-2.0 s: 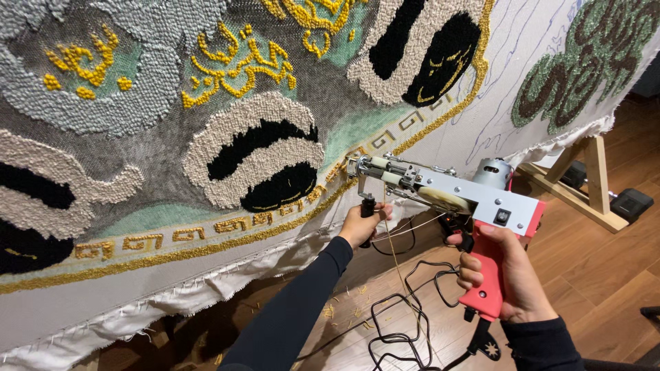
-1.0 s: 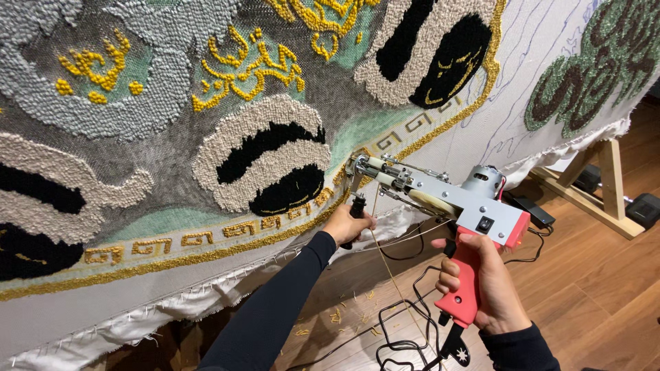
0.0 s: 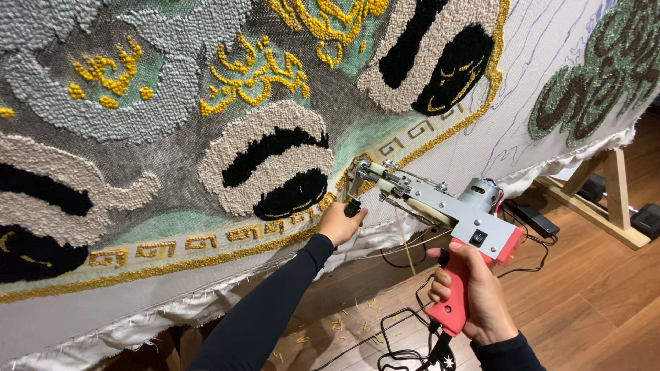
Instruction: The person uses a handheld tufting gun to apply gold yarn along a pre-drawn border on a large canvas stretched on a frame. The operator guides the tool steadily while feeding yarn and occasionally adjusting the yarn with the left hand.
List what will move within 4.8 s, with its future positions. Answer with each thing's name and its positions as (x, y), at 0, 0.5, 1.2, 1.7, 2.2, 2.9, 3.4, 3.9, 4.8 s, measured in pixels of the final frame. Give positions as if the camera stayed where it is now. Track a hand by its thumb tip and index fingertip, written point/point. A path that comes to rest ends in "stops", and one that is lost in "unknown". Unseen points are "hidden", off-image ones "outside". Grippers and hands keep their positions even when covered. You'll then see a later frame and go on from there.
red and silver tufting gun: (456, 216) (455, 216) (457, 213) (461, 214) (462, 214) (463, 213) (495, 206) (527, 208) (527, 204)
left hand: (366, 211)/(356, 224) (367, 207)/(354, 220) (368, 205)/(354, 218) (369, 205)/(355, 218) (369, 204)/(354, 217) (370, 202)/(357, 215) (402, 210)/(387, 207) (433, 216)/(431, 215) (352, 164)/(354, 138)
right hand: (456, 246)/(431, 255) (456, 243)/(437, 257) (461, 243)/(438, 253) (465, 242)/(442, 253) (466, 240)/(441, 252) (467, 237)/(445, 250) (508, 243)/(473, 246) (543, 260)/(510, 253) (539, 259)/(503, 250)

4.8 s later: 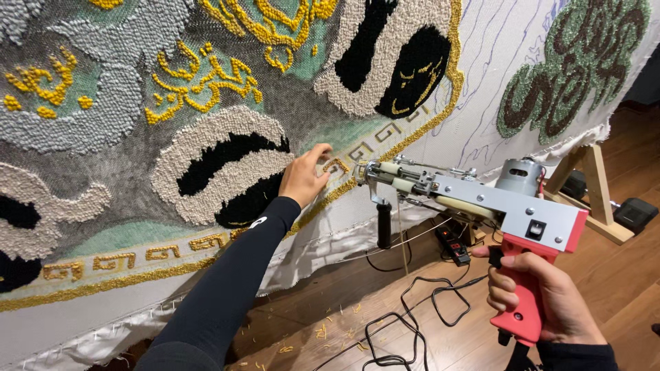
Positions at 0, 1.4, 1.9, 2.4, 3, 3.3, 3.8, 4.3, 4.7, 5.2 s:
red and silver tufting gun: (495, 204) (465, 209) (463, 210) (469, 204) (471, 205) (465, 206) (463, 205) (448, 200) (425, 207) (424, 214)
left hand: (329, 175)/(328, 150) (324, 178)/(323, 157) (327, 180)/(323, 158) (384, 227)/(374, 218) (379, 227)/(387, 222) (373, 232)/(384, 225) (373, 233)/(381, 229) (364, 226)/(371, 225) (345, 214)/(346, 217) (341, 217)/(338, 222)
right hand: (509, 259)/(477, 252) (481, 261)/(454, 255) (479, 260)/(453, 255) (484, 257)/(456, 252) (484, 256)/(457, 252) (479, 256)/(450, 253) (478, 254)/(450, 253) (459, 248)/(434, 246) (413, 254)/(395, 250) (412, 259)/(397, 257)

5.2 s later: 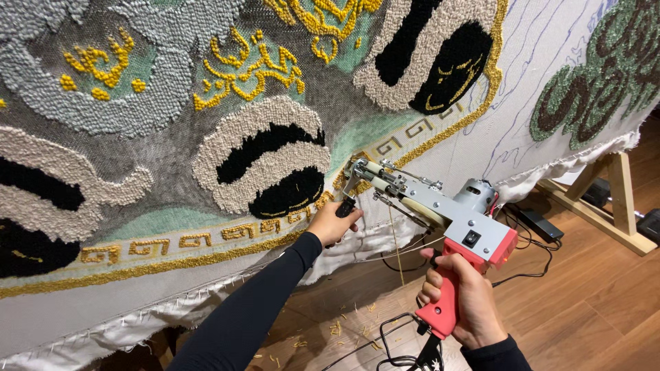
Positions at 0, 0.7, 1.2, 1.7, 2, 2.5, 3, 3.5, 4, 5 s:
red and silver tufting gun: (452, 214) (455, 213) (458, 210) (463, 209) (465, 208) (469, 206) (469, 207) (482, 204) (538, 204) (541, 203)
left hand: (362, 212)/(358, 217) (363, 210)/(359, 212) (368, 207)/(365, 212) (371, 206)/(368, 209) (374, 203)/(371, 208) (377, 202)/(372, 209) (376, 202)/(371, 208) (385, 204)/(380, 207) (435, 209)/(440, 215) (382, 190)/(381, 186)
right hand: (442, 259)/(426, 256) (447, 255)/(431, 252) (453, 254)/(433, 251) (457, 254)/(442, 254) (460, 251)/(446, 251) (466, 252)/(449, 249) (463, 252)/(449, 251) (482, 252)/(454, 242) (567, 256)/(527, 248) (569, 258)/(530, 247)

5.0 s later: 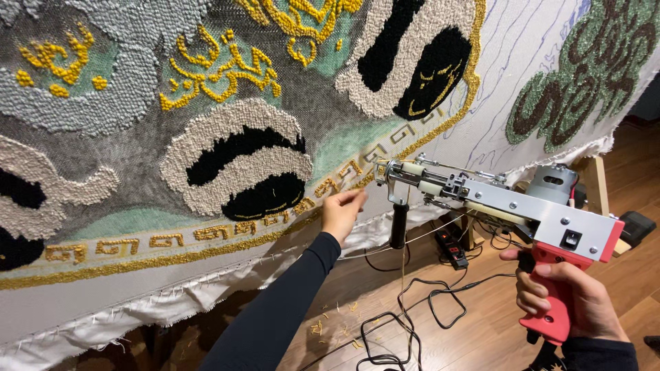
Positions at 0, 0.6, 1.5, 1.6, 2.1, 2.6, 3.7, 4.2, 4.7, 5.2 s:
red and silver tufting gun: (518, 210) (513, 210) (477, 210) (479, 210) (455, 221) (462, 230) (454, 224) (435, 228) (438, 222) (430, 208)
gold yarn strand: (403, 270) (403, 270) (403, 270) (403, 270) (403, 270) (403, 270) (403, 270) (403, 270) (403, 270) (386, 264)
left hand: (363, 194)/(363, 190) (339, 176)/(330, 152) (334, 204)/(328, 185) (352, 220)/(342, 200) (369, 230)/(370, 227) (348, 268)/(353, 225) (340, 280)/(345, 242) (351, 247)/(351, 248) (351, 241)/(365, 239) (342, 232)/(345, 238)
right hand: (543, 266)/(507, 254) (533, 265)/(498, 254) (510, 264)/(476, 252) (508, 261)/(473, 251) (477, 255)/(470, 251) (500, 254)/(474, 257) (489, 246)/(456, 250) (480, 250)/(447, 259) (417, 283)/(391, 249) (399, 262)/(400, 270)

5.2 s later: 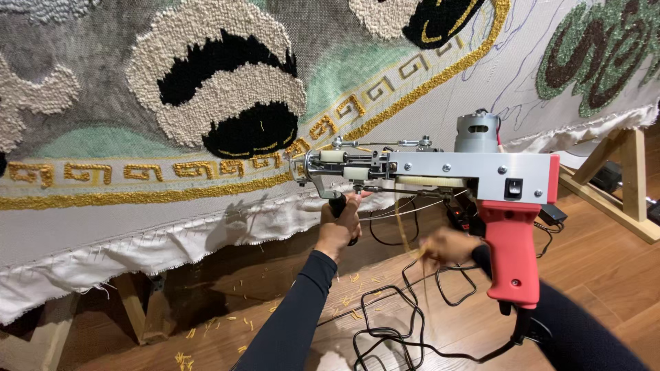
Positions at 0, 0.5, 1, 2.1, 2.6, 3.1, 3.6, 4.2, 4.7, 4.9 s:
red and silver tufting gun: (459, 173) (455, 172) (454, 191) (457, 199) (449, 167) (498, 166) (509, 164) (496, 162) (492, 156) (490, 156)
gold yarn strand: (406, 239) (477, 69) (386, 155) (401, 261) stops
left hand: (359, 196)/(362, 205) (352, 197)/(361, 203) (353, 203)/(357, 193) (352, 199)/(350, 204) (357, 196)/(364, 194) (392, 199)/(397, 203) (379, 175)/(372, 171) (369, 175)/(364, 173) (364, 173)/(361, 169) (364, 172)/(361, 170)
right hand: (422, 247)/(422, 257) (441, 47)/(429, 46) (449, 166)/(422, 160) (499, 113)/(440, 136) (497, 196)/(466, 201) (530, 195)/(506, 199) (522, 195)/(520, 203) (509, 196)/(508, 196) (499, 193)/(501, 206) (499, 193)/(503, 209)

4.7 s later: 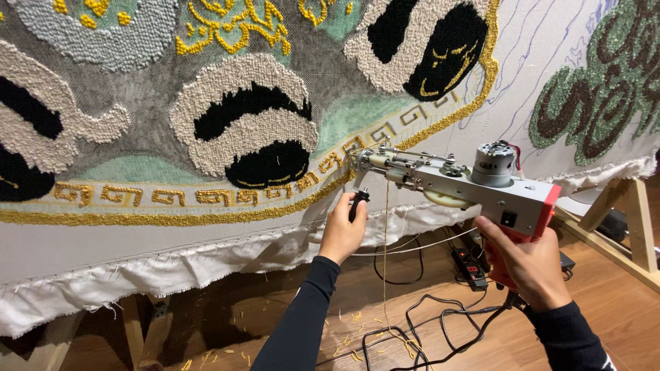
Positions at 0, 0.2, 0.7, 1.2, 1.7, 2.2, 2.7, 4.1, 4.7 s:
red and silver tufting gun: (476, 192) (474, 192) (448, 192) (432, 194) (428, 193) (430, 191) (475, 188) (521, 192) (516, 192)
left hand: (364, 204)/(362, 201) (364, 204)/(362, 202) (348, 200)/(339, 193) (334, 191)/(327, 186) (329, 189)/(324, 183) (330, 187)/(323, 178) (382, 197)/(372, 194) (375, 165)/(357, 168) (340, 149)/(336, 151)
right hand: (483, 224)/(486, 236) (482, 224)/(488, 239) (449, 229)/(459, 207) (426, 233)/(437, 206) (422, 231)/(430, 212) (421, 230)/(430, 208) (485, 226)/(491, 235) (536, 225)/(526, 235) (533, 227)/(524, 234)

